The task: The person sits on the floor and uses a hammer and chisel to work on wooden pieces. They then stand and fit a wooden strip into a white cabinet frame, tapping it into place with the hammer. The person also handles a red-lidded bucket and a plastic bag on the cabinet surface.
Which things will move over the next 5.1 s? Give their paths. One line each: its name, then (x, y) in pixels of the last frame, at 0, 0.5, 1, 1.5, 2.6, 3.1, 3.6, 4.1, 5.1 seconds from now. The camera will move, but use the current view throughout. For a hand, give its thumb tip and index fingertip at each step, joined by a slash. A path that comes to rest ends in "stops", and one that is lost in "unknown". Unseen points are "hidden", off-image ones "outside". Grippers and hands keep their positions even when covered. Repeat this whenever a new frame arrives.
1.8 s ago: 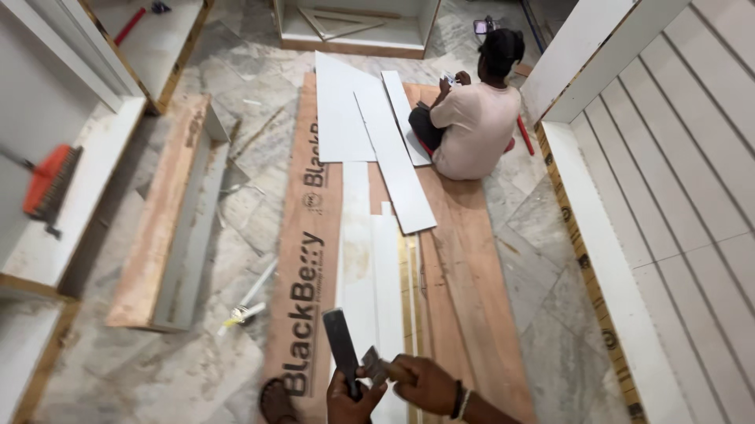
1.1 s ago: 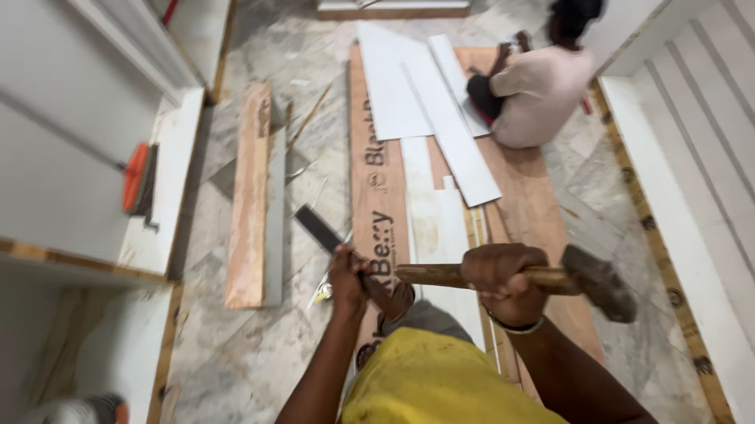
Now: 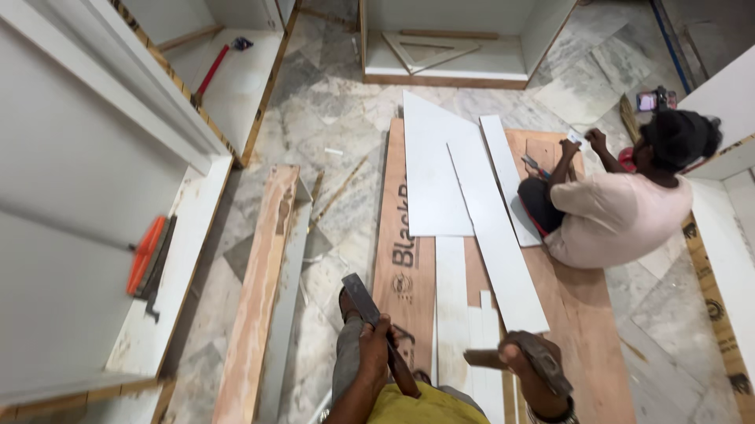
chisel with dark wooden handle: (380, 333) (326, 172) (317, 110) (309, 26) outside outside outside outside outside
hammer with wooden handle: (519, 359) (424, 176) (387, 49) outside outside outside outside outside outside
left hand: (386, 313)/(387, 323) (336, 168)/(334, 179) (333, 108)/(331, 115) (318, 26)/(319, 35) outside outside outside outside outside
right hand: (505, 345)/(505, 357) (415, 165)/(420, 181) (377, 41)/(380, 55) outside outside outside outside outside outside

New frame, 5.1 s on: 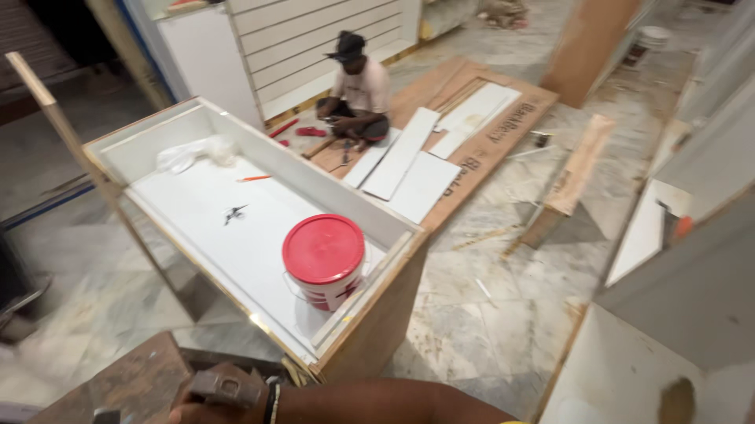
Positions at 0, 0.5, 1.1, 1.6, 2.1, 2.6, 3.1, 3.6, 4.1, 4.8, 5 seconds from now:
hammer with wooden handle: (218, 398) (180, 417) outside (112, 398) (149, 412) (262, 408) (386, 414) (392, 385) (405, 364) (373, 304) (359, 310)
left hand: (161, 394)/(121, 414) outside outside outside outside outside outside (306, 379)/(291, 371) (316, 371)/(313, 371) (328, 361)/(325, 352) (326, 360)/(326, 353)
right hand: (187, 384)/(191, 384) (172, 419)/(169, 418) outside (103, 377)/(105, 382) (122, 402)/(129, 409) (237, 414)/(235, 418) outside/(378, 422) (397, 394)/(393, 394) (407, 376)/(406, 374) (366, 315)/(365, 297) (354, 318)/(353, 299)

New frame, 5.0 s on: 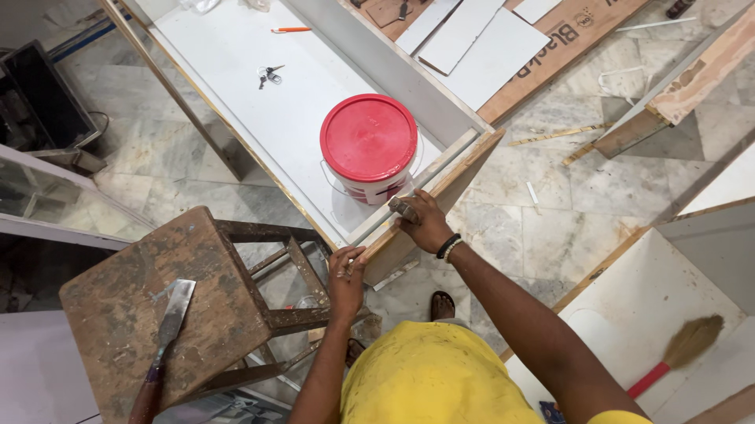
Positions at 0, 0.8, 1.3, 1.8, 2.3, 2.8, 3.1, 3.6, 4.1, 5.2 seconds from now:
left hand: (363, 258)/(363, 250) (358, 264)/(351, 259) (363, 286)/(357, 262) (361, 270)/(353, 262) (361, 272)/(352, 266) (362, 267)/(352, 265) (359, 261)/(353, 261) (360, 257)/(354, 261) (353, 259)/(354, 260) (351, 260)/(349, 259)

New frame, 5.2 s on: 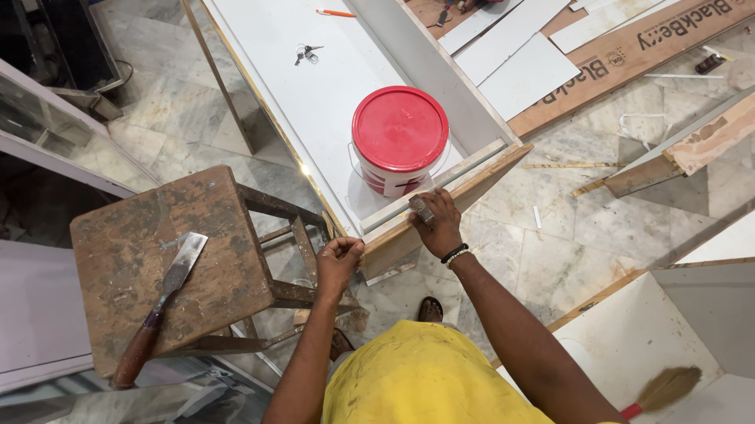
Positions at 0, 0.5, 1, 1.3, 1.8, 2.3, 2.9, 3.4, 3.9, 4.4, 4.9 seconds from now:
hammer with wooden handle: (421, 211) (420, 221) (226, 272) (232, 279) (223, 291) (217, 291) stops
left hand: (361, 244)/(358, 243) (391, 281)/(365, 255) (231, 276)/(201, 271) (235, 282)/(205, 276) (240, 273)/(213, 267) (399, 198)/(380, 186) (389, 195)/(377, 195) (392, 196)/(382, 192) (418, 172)/(412, 155) (434, 163)/(432, 149) (437, 167)/(431, 159)
right hand: (411, 218)/(413, 202) (403, 210)/(391, 203) (370, 205)/(371, 195) (376, 215)/(379, 206) (377, 215)/(380, 207) (409, 181)/(408, 178) (440, 178)/(444, 175) (440, 179)/(443, 175) (437, 176)/(439, 163) (441, 158)/(442, 147) (442, 160)/(443, 156)

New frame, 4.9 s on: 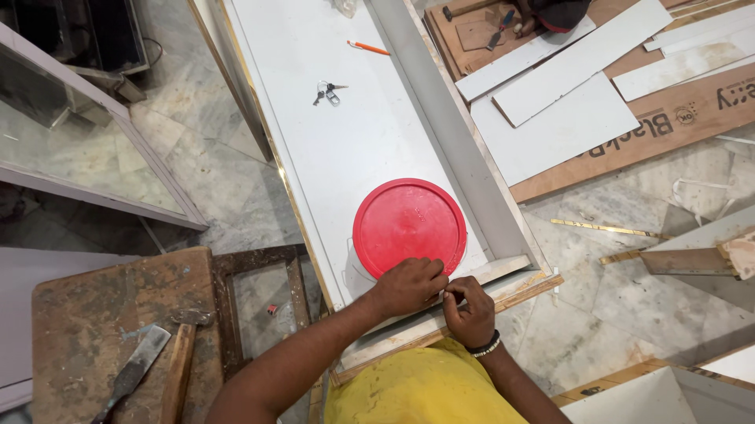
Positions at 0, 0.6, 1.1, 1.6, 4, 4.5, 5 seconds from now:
white plastic bag: (343, 7) (343, 7) (343, 7) (343, 7) (345, 29) (395, 170) (395, 170)
orange pencil: (369, 48) (369, 48) (369, 48) (369, 48) (386, 72) (514, 117) hidden
left hand: (441, 295)/(436, 285) (441, 292)/(436, 283) (445, 290)/(441, 279) (441, 286)/(436, 278) (386, 205)/(379, 213) (405, 234)/(393, 243) (414, 256)/(402, 256)
right hand: (448, 290)/(450, 288) (445, 291)/(447, 289) (445, 288)/(446, 284) (446, 288)/(447, 285) (387, 77)/(391, 77) (522, 118)/(520, 111) unknown

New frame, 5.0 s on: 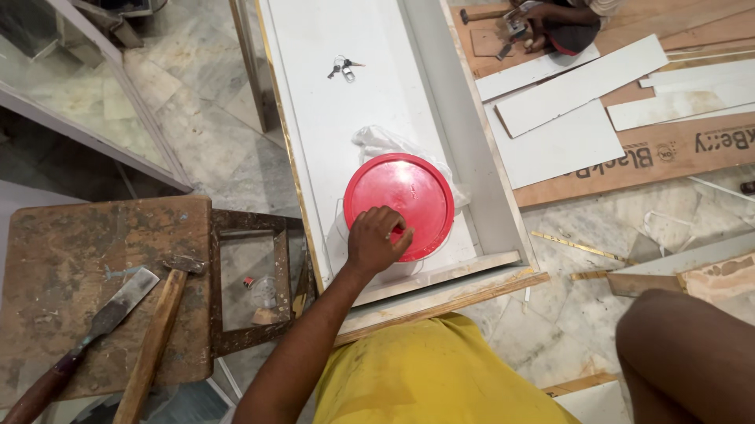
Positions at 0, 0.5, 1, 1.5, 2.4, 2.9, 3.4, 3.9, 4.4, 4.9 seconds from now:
left hand: (411, 232)/(399, 231) (412, 236)/(397, 234) (412, 271)/(408, 253) (423, 264)/(411, 254) (406, 268)/(415, 262) (409, 266)/(417, 260) (410, 253)/(406, 248) (322, 231)/(319, 228) (329, 296)/(310, 269) (429, 263)/(427, 240)

